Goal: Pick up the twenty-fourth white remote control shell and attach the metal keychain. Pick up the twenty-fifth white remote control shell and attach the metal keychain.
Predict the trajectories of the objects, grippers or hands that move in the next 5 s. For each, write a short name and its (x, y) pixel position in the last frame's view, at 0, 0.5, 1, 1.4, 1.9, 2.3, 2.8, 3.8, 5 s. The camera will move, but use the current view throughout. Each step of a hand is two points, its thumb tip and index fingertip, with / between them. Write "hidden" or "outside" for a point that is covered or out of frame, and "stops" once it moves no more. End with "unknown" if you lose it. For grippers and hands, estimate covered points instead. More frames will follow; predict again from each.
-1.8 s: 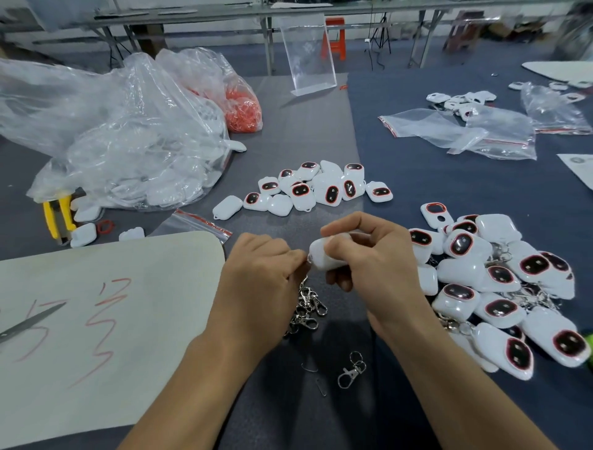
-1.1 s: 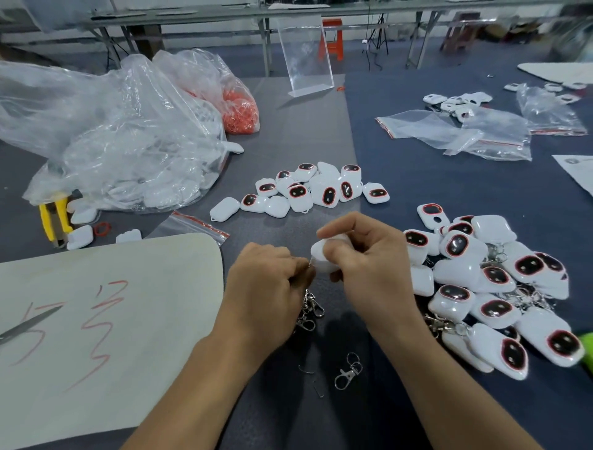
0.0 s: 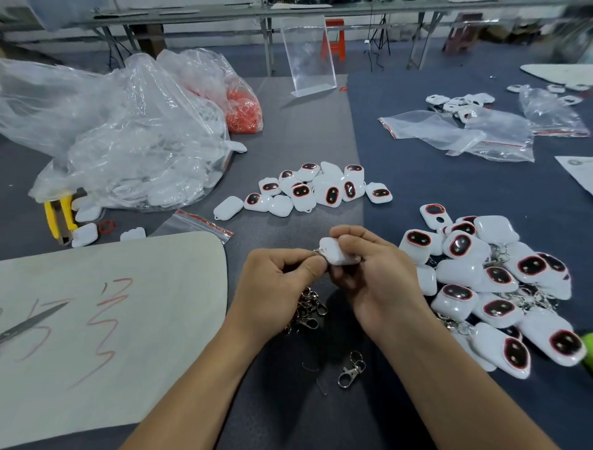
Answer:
white remote control shell: (338, 251) (325, 251) (323, 255) (424, 219) (427, 254) (427, 254) hidden hidden hidden
metal keychain clasp: (314, 252) (307, 263) hidden hidden hidden hidden hidden hidden hidden
white remote control shell: (328, 193) (328, 193) (328, 193) (328, 193) (328, 193) (323, 189) (390, 223) (357, 240) (354, 246)
metal keychain clasp: hidden hidden hidden hidden (293, 269) (294, 266) (297, 265) (309, 256) (312, 251)
white remote control shell: (351, 189) (351, 189) (351, 189) (351, 189) (351, 189) (353, 183) (353, 209) stops
left hand: (322, 258)/(335, 260) (307, 269)/(302, 280) (308, 293)/(302, 295) (286, 244)/(284, 266) (299, 268)/(305, 260) (284, 255)/(296, 240) (288, 264)/(299, 242) (324, 265)/(332, 237) (311, 253)/(313, 242)
right hand: (336, 245)/(329, 236) (330, 238)/(319, 236) (311, 254)/(299, 250) (407, 217)/(397, 223) (331, 246)/(326, 213) (337, 217)/(328, 197) (407, 217)/(395, 229) (317, 253)/(319, 251) (314, 258)/(311, 253)

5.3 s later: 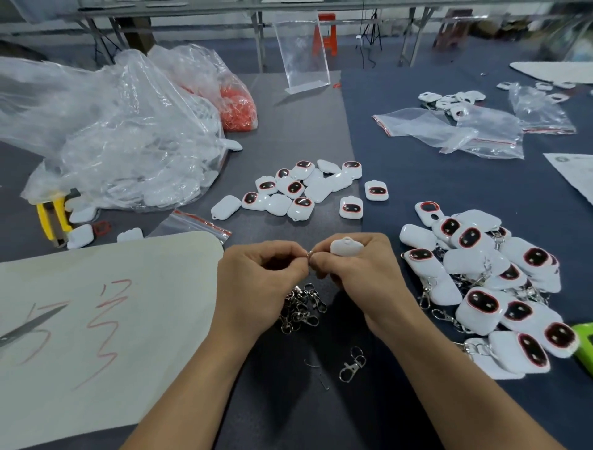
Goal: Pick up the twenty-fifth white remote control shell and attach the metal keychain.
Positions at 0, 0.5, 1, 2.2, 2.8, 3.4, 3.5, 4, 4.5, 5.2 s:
white remote control shell: (347, 248) (350, 248) (348, 254) (337, 254) (330, 268) (347, 266) (345, 267) (344, 271) (347, 289) (352, 263)
metal keychain clasp: (309, 256) (313, 264) (308, 267) (316, 268) (304, 265) (309, 251) (307, 251) (307, 261) (313, 261) (314, 263)
left hand: (305, 261)/(314, 255) (309, 267)/(316, 262) (301, 275)/(300, 285) (319, 275)/(321, 270) (314, 274)/(312, 274) (299, 262)/(307, 262) (298, 262)/(308, 262) (301, 266)/(311, 264) (305, 267)/(315, 264) (307, 263)/(316, 254)
right hand: (309, 262)/(309, 263) (318, 259)/(313, 258) (313, 262)/(310, 262) (325, 257)/(330, 248) (316, 264)/(319, 264) (312, 257)/(315, 247) (308, 262)/(310, 238) (305, 268)/(307, 258) (313, 266)/(313, 271) (318, 255)/(316, 258)

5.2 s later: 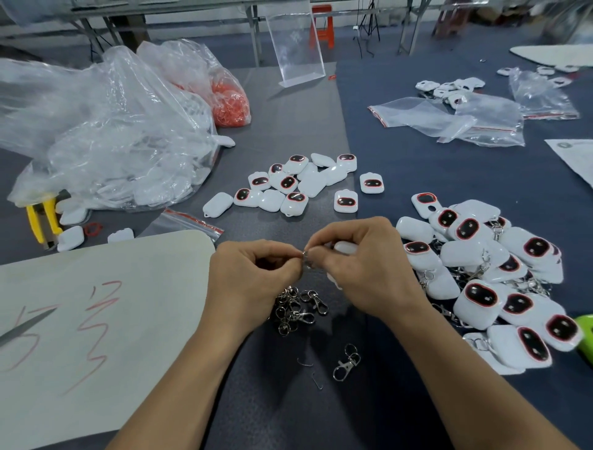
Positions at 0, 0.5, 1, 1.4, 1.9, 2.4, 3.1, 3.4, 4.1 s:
white remote control shell: (342, 258) (344, 257) (344, 261) (327, 253) (328, 257) (325, 255) (329, 260) (334, 253) (339, 253)
metal keychain clasp: (305, 259) (306, 263) (287, 252) (302, 262) (305, 265) (305, 266) (308, 269) (310, 270) (308, 261)
left hand: (298, 260)/(307, 250) (306, 268)/(310, 258) (279, 256)/(272, 259) (313, 280)/(313, 279) (309, 276)/(314, 271) (306, 277)/(315, 273) (311, 277)/(315, 269) (309, 275)/(313, 277) (304, 267)/(308, 266)
right hand: (309, 251)/(307, 254) (310, 253)/(304, 254) (325, 221)/(321, 250) (333, 254)/(322, 237) (333, 256)/(322, 243) (332, 251)/(319, 244) (332, 256)/(321, 250) (341, 256)/(326, 241) (305, 266)/(306, 260)

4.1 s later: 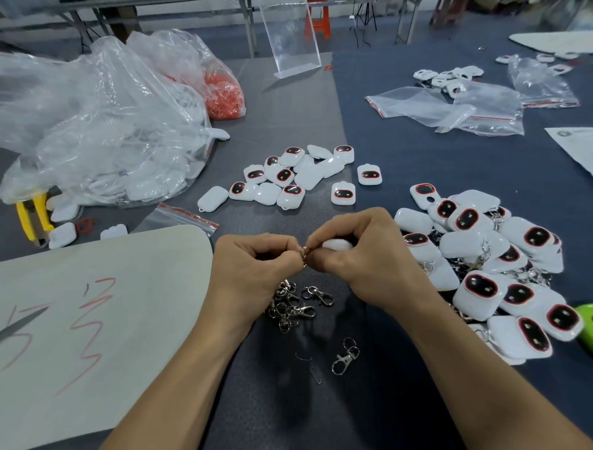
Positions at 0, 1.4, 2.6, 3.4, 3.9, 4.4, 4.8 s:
white remote control shell: (336, 246) (323, 252) (331, 251) (321, 241) (317, 239) (327, 238) (326, 235)
metal keychain clasp: (305, 254) (306, 266) (309, 259) (296, 242) (299, 251) (303, 243) (304, 246)
left hand: (300, 261)/(305, 260) (305, 270)/(313, 262) (307, 258)/(311, 249) (302, 246)/(301, 243) (304, 250)/(297, 261) (309, 247)/(316, 246) (308, 249)/(306, 251)
right hand: (302, 260)/(302, 253) (313, 245)/(317, 243) (328, 242)/(324, 243) (319, 228)/(314, 231) (319, 228)/(314, 233) (327, 223)/(319, 227) (330, 214)/(321, 221)

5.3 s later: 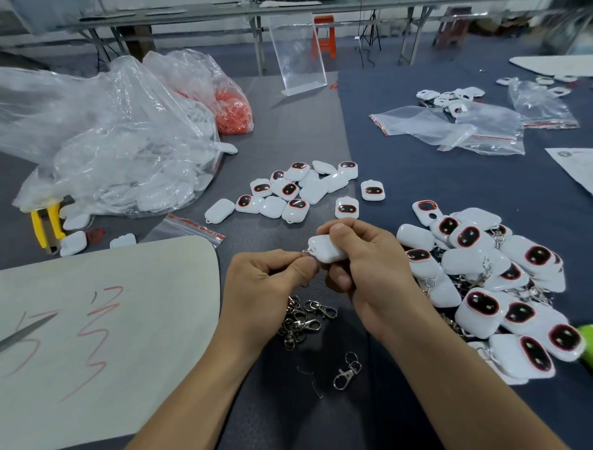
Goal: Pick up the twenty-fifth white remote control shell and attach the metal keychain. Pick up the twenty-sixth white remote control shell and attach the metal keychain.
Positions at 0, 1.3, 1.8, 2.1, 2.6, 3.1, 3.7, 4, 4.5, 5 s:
white remote control shell: (327, 248) (344, 250) hidden hidden hidden hidden hidden hidden hidden hidden
metal keychain clasp: (306, 251) (315, 265) hidden hidden hidden hidden hidden hidden hidden hidden
white remote control shell: (347, 208) (347, 208) (347, 208) (341, 207) (349, 230) (346, 245) (364, 242) (373, 227) (302, 260) (320, 250)
metal keychain clasp: hidden hidden (287, 261) (292, 267) (290, 267) (289, 272) (305, 273) (305, 273) hidden hidden
metal keychain clasp: hidden hidden hidden hidden hidden hidden hidden (266, 281) (282, 273) (290, 257)
left hand: (315, 259)/(325, 255) (310, 268)/(304, 278) (286, 262)/(288, 251) (291, 264)/(294, 261) (282, 263)/(279, 258) (274, 264)/(279, 265) (279, 269)/(285, 255) (268, 283)/(282, 272) (278, 265)/(293, 245) (286, 259)/(288, 234)
right hand: (331, 231)/(319, 238) (347, 223)/(337, 235) (417, 235)/(403, 209) (338, 228)/(333, 193) (363, 235)/(341, 220) (363, 241)/(339, 220) (363, 247)/(364, 213) (376, 245)/(359, 214) (292, 273)/(289, 268) (290, 264)/(294, 257)

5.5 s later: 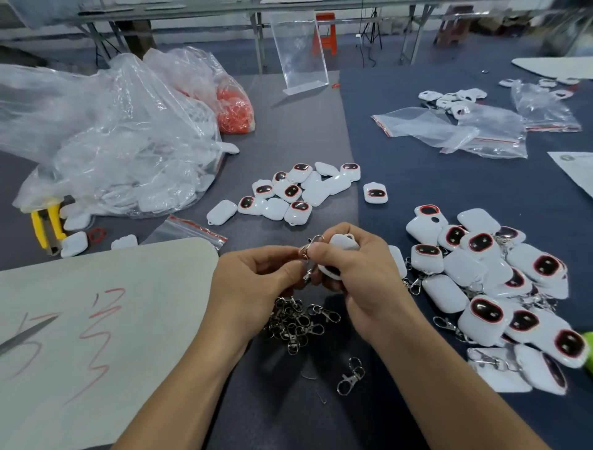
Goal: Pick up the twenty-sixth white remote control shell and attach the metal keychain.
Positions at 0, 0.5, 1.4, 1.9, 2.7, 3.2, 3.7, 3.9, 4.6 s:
white remote control shell: (339, 255) (343, 254) (333, 259) (333, 257) (334, 258) (288, 303) (326, 258) (324, 264) (320, 269)
metal keychain clasp: (309, 250) (304, 248) (299, 268) (299, 266) (301, 274) (235, 248) (303, 276) (302, 271) (301, 278)
left hand: (301, 263)/(307, 250) (289, 251)/(292, 249) (294, 259)/(299, 252) (297, 261)/(302, 255) (296, 280)/(302, 275) (248, 251)/(251, 235) (303, 287)/(301, 283) (304, 290)/(310, 270) (300, 286)/(309, 273)
right hand: (303, 254)/(322, 247) (310, 264)/(321, 253) (299, 259)/(298, 261) (301, 259)/(300, 260) (302, 267)/(299, 267) (302, 307)/(249, 305) (314, 262)/(317, 259) (318, 260)/(314, 250) (316, 263)/(314, 259)

